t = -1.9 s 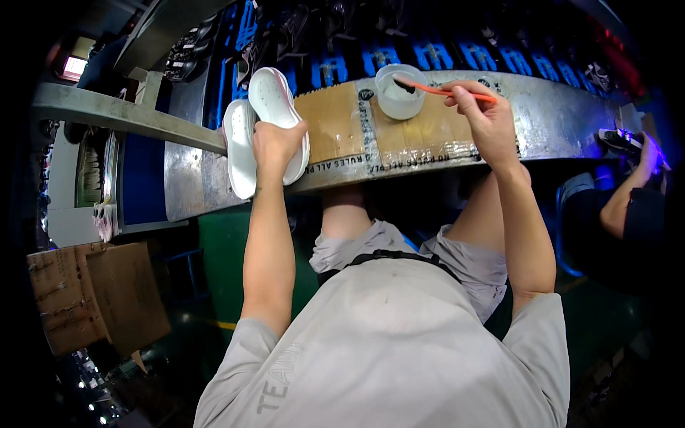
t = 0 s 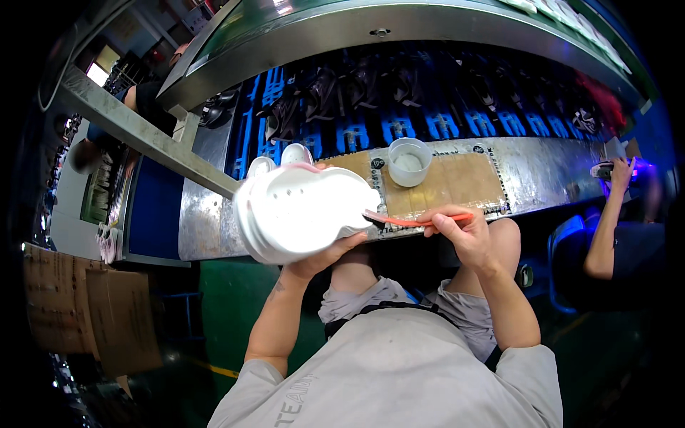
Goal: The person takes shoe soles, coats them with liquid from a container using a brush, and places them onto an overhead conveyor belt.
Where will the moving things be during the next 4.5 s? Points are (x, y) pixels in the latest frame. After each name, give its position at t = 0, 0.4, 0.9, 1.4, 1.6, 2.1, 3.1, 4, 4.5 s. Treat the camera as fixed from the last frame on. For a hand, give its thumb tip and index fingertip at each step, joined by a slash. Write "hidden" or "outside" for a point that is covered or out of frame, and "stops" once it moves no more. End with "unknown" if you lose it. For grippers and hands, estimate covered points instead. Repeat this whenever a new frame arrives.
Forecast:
orange-handled brush: (417, 223) (425, 251) (437, 220) (469, 188) (478, 201) (473, 215) (440, 151) (381, 202) (413, 195)
white and pink shoe sole: (305, 212) (345, 223) (354, 214) (364, 198) (348, 90) outside outside outside hidden
white and pink shoe sole: (260, 168) (260, 168) (260, 168) (260, 168) (260, 168) (260, 168) (261, 213) (356, 211) (346, 256)
left hand: (362, 237)/(334, 184) (356, 208)/(345, 169) (368, 205)/(358, 179) (324, 205)/(378, 191) (276, 37)/(373, 30) (281, 105)/(291, 109) (253, 228)/(264, 196) (327, 206)/(357, 191) (308, 227)/(368, 240)
right hand: (435, 217)/(422, 220) (448, 246)/(430, 246) (470, 215)/(436, 216) (494, 193)/(479, 189) (505, 207)/(493, 206) (500, 217)/(486, 216) (445, 150)/(442, 146) (404, 202)/(388, 197) (429, 187)/(420, 188)

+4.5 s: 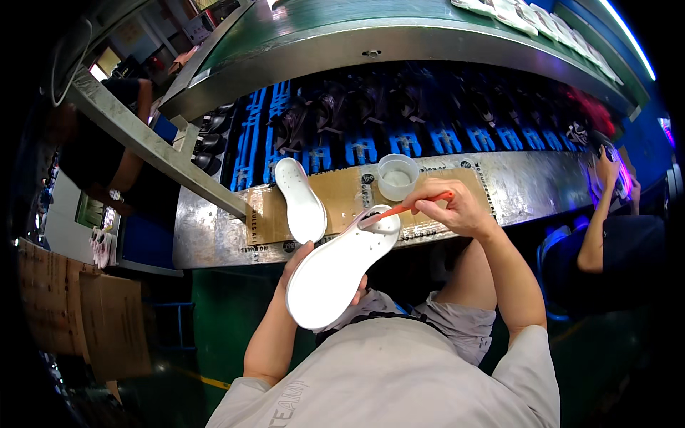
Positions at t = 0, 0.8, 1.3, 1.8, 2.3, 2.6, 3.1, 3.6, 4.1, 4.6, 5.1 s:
orange-handled brush: (405, 209) (397, 239) (402, 252) (395, 217) (459, 218) (446, 233) (438, 200) (413, 169) (416, 166) (391, 207) (397, 215)
white and pink shoe sole: (340, 267) (325, 207) (303, 184) (330, 188) (319, 114) outside stops
white and pink shoe sole: (300, 200) (300, 200) (300, 200) (300, 200) (300, 200) (300, 200) (299, 199) (293, 220) (307, 206) (319, 199) (296, 209)
left hand: (304, 240)/(362, 253) (293, 217)/(327, 192) (322, 231)/(291, 166) (339, 234)/(319, 179) (260, 105)/(347, 87) (267, 13)/(318, 12) (310, 213)/(290, 211) (270, 231)/(299, 213) (305, 234)/(317, 207) (320, 241)/(340, 198) (343, 233)/(319, 183)
right hand: (420, 201)/(411, 202) (415, 239)/(405, 236) (416, 245)/(404, 252) (420, 207)/(396, 214) (484, 220)/(468, 219) (469, 234)/(453, 233) (455, 197)/(443, 197) (412, 167)/(415, 167) (427, 168)/(422, 165) (405, 210)/(397, 205) (411, 212)/(400, 215)

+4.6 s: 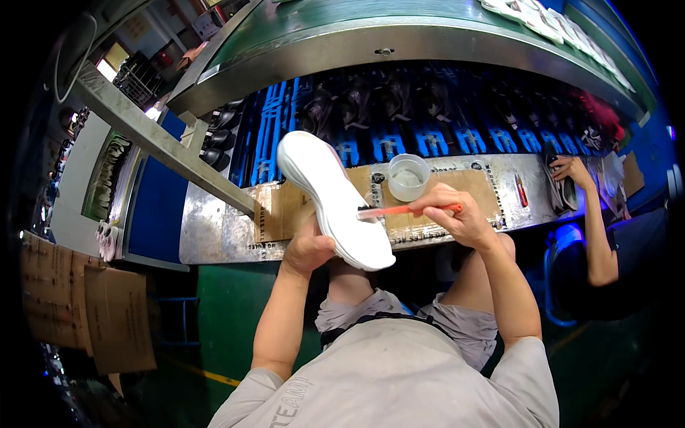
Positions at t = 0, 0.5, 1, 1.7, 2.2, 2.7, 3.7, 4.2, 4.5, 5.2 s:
orange-handled brush: (409, 210) (416, 218) (417, 249) (424, 245) (463, 190) (474, 201) (429, 170) (422, 179) stops
white and pink shoe sole: (334, 200) (309, 210) (341, 235) (341, 217) (315, 225) (302, 98) outside stops
left hand: (335, 244)/(356, 198) (359, 235)/(334, 182) (362, 216)/(328, 194) (343, 200)/(323, 186) (306, 247)/(313, 227) (230, 139)/(271, 100) (358, 290)/(349, 274) (361, 273)/(348, 279) (364, 271)/(353, 276) (369, 275)/(352, 281)
right hand: (424, 213)/(415, 207) (429, 215)/(418, 218) (437, 250)/(421, 247) (454, 227)/(419, 241) (478, 190)/(463, 188) (485, 207)/(474, 201) (425, 186)/(427, 169) (428, 222)/(434, 193) (421, 283)/(420, 280) (412, 305)/(417, 306)

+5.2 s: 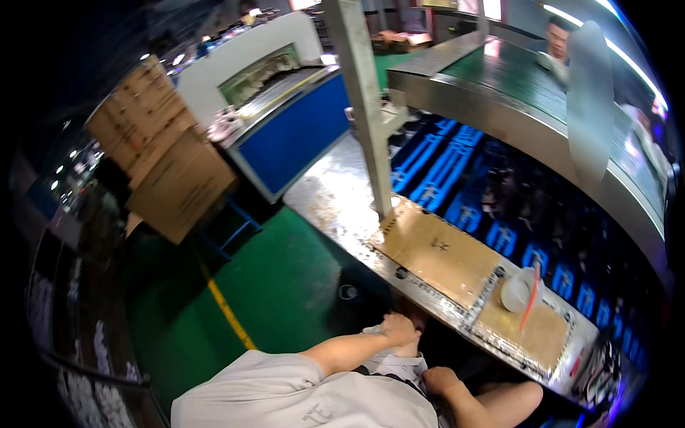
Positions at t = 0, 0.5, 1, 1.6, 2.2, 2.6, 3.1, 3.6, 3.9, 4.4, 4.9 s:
right hand: (426, 380)/(428, 383) (415, 376)/(415, 378) stops

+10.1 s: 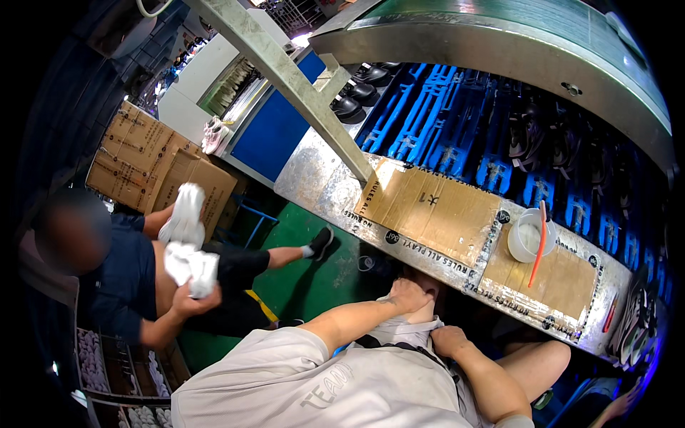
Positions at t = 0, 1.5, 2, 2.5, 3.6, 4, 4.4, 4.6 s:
orange-handled brush: (541, 245) (544, 226) (546, 227) (560, 233) (562, 233) (512, 247) (510, 277) (513, 278)
white and pink shoe sole: hidden (400, 207) (400, 207) (415, 189) (432, 259) (465, 283) (453, 250) (450, 259)
left hand: (432, 295)/(413, 291) (367, 256)/(372, 252) (401, 245)/(393, 253) (415, 196)/(399, 184) (411, 245)/(450, 220) (434, 253)/(466, 233) (430, 237)/(454, 203) (436, 256)/(454, 202)
right hand: (439, 342)/(439, 341) (533, 269)/(541, 242) (536, 257)/(544, 243) (567, 253)/(567, 246) (571, 257)/(571, 248) (528, 281)/(525, 268) (523, 310)/(522, 299) (529, 309)/(527, 301)

